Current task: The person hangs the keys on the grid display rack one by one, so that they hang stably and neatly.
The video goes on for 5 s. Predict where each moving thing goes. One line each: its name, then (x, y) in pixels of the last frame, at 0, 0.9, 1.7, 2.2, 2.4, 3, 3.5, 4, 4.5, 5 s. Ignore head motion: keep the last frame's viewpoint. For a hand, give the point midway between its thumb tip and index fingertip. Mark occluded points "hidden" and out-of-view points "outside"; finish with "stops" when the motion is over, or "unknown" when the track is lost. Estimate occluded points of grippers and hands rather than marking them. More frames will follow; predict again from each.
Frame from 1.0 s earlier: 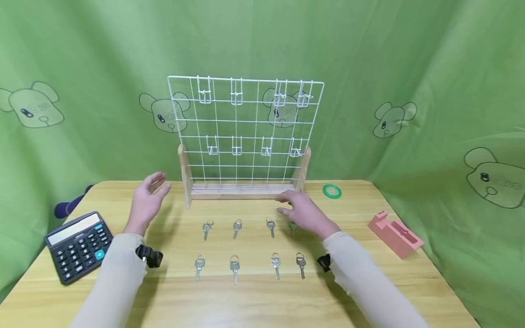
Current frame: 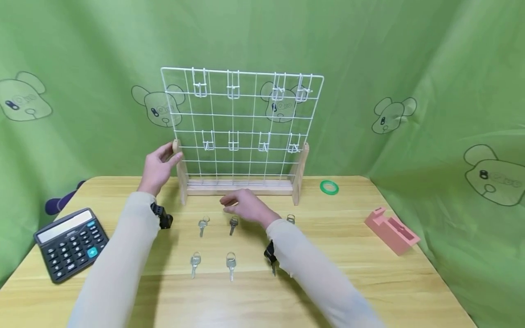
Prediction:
silver key with ring: (203, 226) (202, 226) (203, 214) (204, 200) (204, 197) (205, 183) (208, 163) (207, 146) (205, 131) (201, 113)
right hand: (236, 205) (221, 216) (217, 209) (218, 193) (218, 190) (218, 173) (221, 154) (221, 139) (218, 123) (216, 103)

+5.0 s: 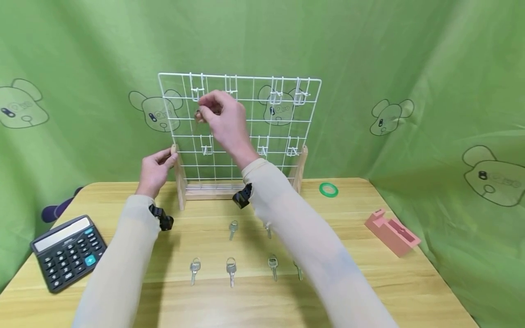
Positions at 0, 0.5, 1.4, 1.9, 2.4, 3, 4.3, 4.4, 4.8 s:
silver key with ring: (199, 118) (196, 104) (197, 108) (198, 103) stops
right hand: (213, 107) (212, 94) (213, 95) (226, 124) (239, 152) (246, 187) (248, 216) stops

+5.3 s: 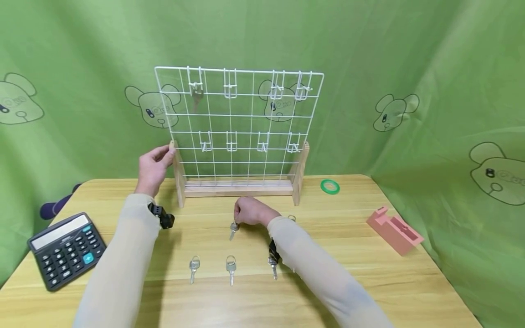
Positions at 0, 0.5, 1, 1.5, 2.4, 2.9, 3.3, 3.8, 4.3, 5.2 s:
silver key with ring: (234, 229) (234, 222) (236, 216) (236, 212) (235, 197) (234, 188) (236, 176) (237, 167) (238, 153) (235, 123)
right hand: (251, 218) (250, 211) (250, 207) (250, 204) (248, 187) (248, 177) (250, 165) (251, 157) (251, 144) (250, 113)

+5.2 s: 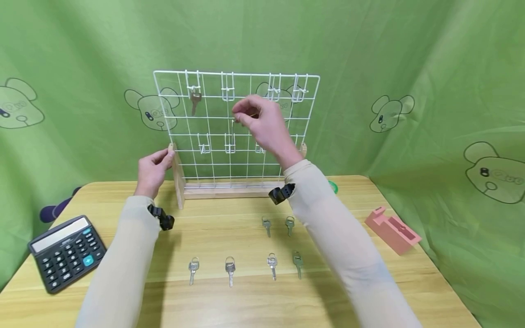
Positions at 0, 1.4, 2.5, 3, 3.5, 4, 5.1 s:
silver key with ring: (233, 125) (230, 102) stops
right hand: (248, 115) (244, 90) (250, 125) (263, 160) (275, 181) (281, 200) (278, 216)

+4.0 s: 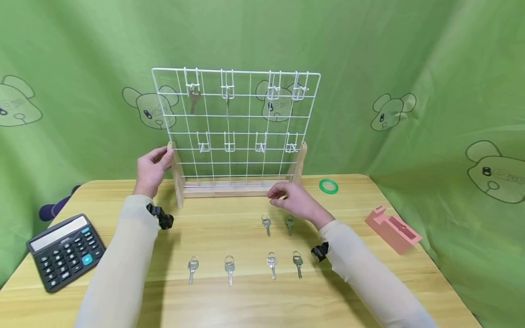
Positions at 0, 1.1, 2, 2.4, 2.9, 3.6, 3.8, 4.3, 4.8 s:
silver key with ring: (267, 224) (267, 224) (266, 226) (267, 223) (265, 217) (266, 207) (267, 203) (270, 188) (269, 174)
right hand: (281, 199) (278, 215) (277, 215) (279, 212) (279, 209) (281, 198) (282, 194) (284, 178) (283, 165)

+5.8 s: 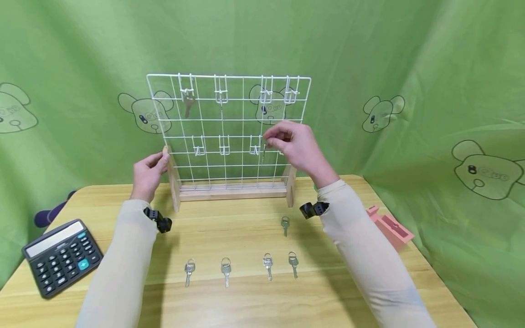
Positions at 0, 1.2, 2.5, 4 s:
silver key with ring: (266, 147) (272, 114) (266, 106) (266, 106)
right hand: (279, 141) (288, 107) (288, 103) (296, 184)

